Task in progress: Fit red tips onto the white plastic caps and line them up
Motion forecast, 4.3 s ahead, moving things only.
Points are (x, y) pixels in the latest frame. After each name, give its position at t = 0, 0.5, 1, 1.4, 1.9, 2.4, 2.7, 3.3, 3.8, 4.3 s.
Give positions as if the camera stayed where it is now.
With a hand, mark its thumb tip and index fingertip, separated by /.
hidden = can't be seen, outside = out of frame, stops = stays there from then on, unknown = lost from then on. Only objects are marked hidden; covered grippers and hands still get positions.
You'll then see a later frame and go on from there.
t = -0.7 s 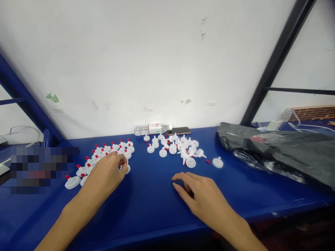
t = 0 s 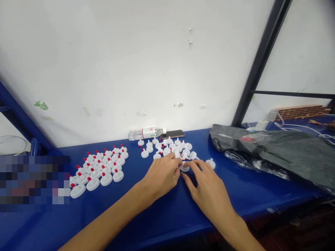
white plastic cap: (185, 167) (184, 164) (185, 167) (187, 172) (186, 171) (176, 181) (172, 185) (172, 190) (167, 196) (57, 234)
left hand: (178, 166)/(181, 168) (178, 169)/(182, 167) (180, 168)/(182, 163) (181, 168)/(183, 168) (178, 183)/(176, 182) (164, 183)/(164, 185) (169, 190)/(173, 187) (170, 183)/(171, 183) (166, 188)/(173, 194) (51, 229)/(58, 222)
right hand: (187, 173)/(184, 167) (186, 175)/(182, 165) (189, 173)/(186, 170) (187, 175)/(186, 169) (186, 175)/(183, 162) (177, 184)/(176, 176) (176, 191)/(173, 179) (176, 195)/(173, 184) (172, 199)/(170, 183) (174, 191)/(170, 182)

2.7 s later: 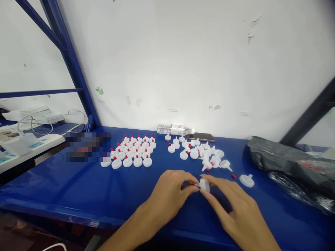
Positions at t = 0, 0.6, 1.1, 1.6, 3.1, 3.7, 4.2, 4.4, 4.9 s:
white plastic cap: (204, 185) (205, 190) (196, 195) (104, 190) (109, 161) (105, 164) (101, 166) stops
white plastic cap: (247, 181) (247, 181) (247, 181) (247, 181) (247, 181) (247, 181) (246, 178) (246, 180) (217, 188)
small red tip: (196, 185) (199, 185) hidden hidden hidden hidden (99, 161) stops
left hand: (200, 189)/(203, 188) (204, 183)/(205, 183) (195, 186)/(201, 195) (100, 185)/(105, 181) (118, 162)/(112, 144) (128, 154)/(126, 138) (193, 191)/(198, 192) (195, 194)/(199, 196) (205, 207)/(204, 174)
right hand: (207, 193)/(203, 180) (206, 196)/(204, 185) (199, 199)/(198, 183) (203, 193)/(197, 182) (203, 192)/(197, 185) (202, 192)/(198, 185) (247, 176)/(245, 170) (243, 178)/(240, 175) (232, 182)/(226, 172)

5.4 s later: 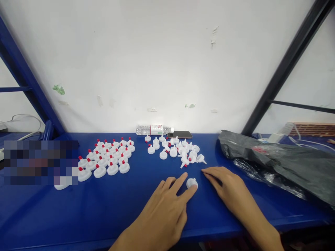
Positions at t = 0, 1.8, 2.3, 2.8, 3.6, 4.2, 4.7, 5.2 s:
white plastic cap: (192, 183) (91, 202) (77, 188) (73, 185) stops
white plastic cap: hidden hidden hidden hidden (177, 156) (163, 174) (160, 177) (159, 175)
small red tip: (203, 171) (84, 196) (72, 189) (60, 181) stops
small red tip: hidden hidden hidden hidden (185, 164) (185, 164) (186, 162) (175, 168)
right hand: (207, 175)/(201, 172) (85, 199)/(88, 201) (68, 185)/(72, 186) (107, 153)/(108, 154) (176, 157)/(174, 157) (181, 159)/(181, 159) (189, 162)/(188, 162) (177, 169)/(178, 170)

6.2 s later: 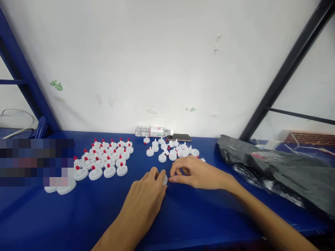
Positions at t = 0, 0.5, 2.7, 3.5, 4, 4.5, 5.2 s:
white plastic cap: (164, 180) (165, 182) (85, 185) stops
white plastic cap: hidden hidden hidden (193, 164) (185, 165) (173, 182) (160, 179)
small red tip: (170, 179) (165, 176) (82, 179) stops
left hand: (161, 184)/(165, 176) (163, 186)/(163, 182) (159, 238)/(159, 206) (164, 196)/(161, 176) (164, 197)/(161, 176) (169, 189)/(173, 167) (158, 182)/(159, 178)
right hand: (171, 181)/(174, 182) (166, 177)/(168, 174) (94, 162)/(98, 157) (193, 171)/(192, 163) (187, 170)/(182, 162) (174, 188)/(164, 155) (180, 168)/(186, 171)

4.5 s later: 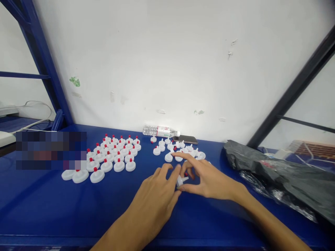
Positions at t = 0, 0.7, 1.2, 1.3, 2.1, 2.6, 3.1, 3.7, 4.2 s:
white plastic cap: (181, 181) (167, 177) (165, 179) (167, 179) (169, 182) (169, 182) (160, 182) (159, 180) (157, 177)
small red tip: (186, 174) (185, 168) (184, 168) (180, 166) (151, 152) (151, 152) (150, 151) (149, 149) (155, 169)
left hand: (176, 188)/(181, 166) (165, 180)/(166, 176) (162, 179)/(165, 176) (164, 180)/(166, 179) (138, 177)/(140, 177) (169, 186)/(163, 177) (159, 185)/(157, 179) (158, 185)/(156, 177) (158, 181)/(154, 176)
right hand: (181, 187)/(172, 154) (187, 169)/(192, 172) (184, 168)/(191, 176) (180, 166)/(186, 177) (176, 171)/(169, 170) (171, 154)/(169, 153) (150, 145)/(153, 144) (154, 149)/(154, 150) (158, 170)/(157, 171)

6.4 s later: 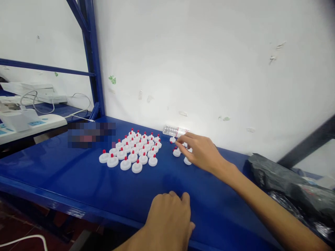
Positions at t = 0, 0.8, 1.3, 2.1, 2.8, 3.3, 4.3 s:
white plastic cap: (187, 160) (187, 160) (187, 160) (199, 177) (204, 181) (204, 181) (182, 178)
small red tip: (222, 175) (222, 175) (223, 176) (213, 175) (197, 175) (196, 176) (175, 172)
left hand: (188, 221)/(184, 202) (181, 184)/(175, 169) (183, 178)/(180, 164) (186, 179)/(182, 172) (190, 184)/(187, 181) (191, 184)/(187, 180) (187, 216)/(183, 203)
right hand: (178, 144)/(178, 146) (200, 150)/(198, 153) (225, 178)/(222, 176) (215, 179)/(214, 177) (201, 177)/(200, 177) (198, 178)/(195, 179) (177, 173)/(171, 173)

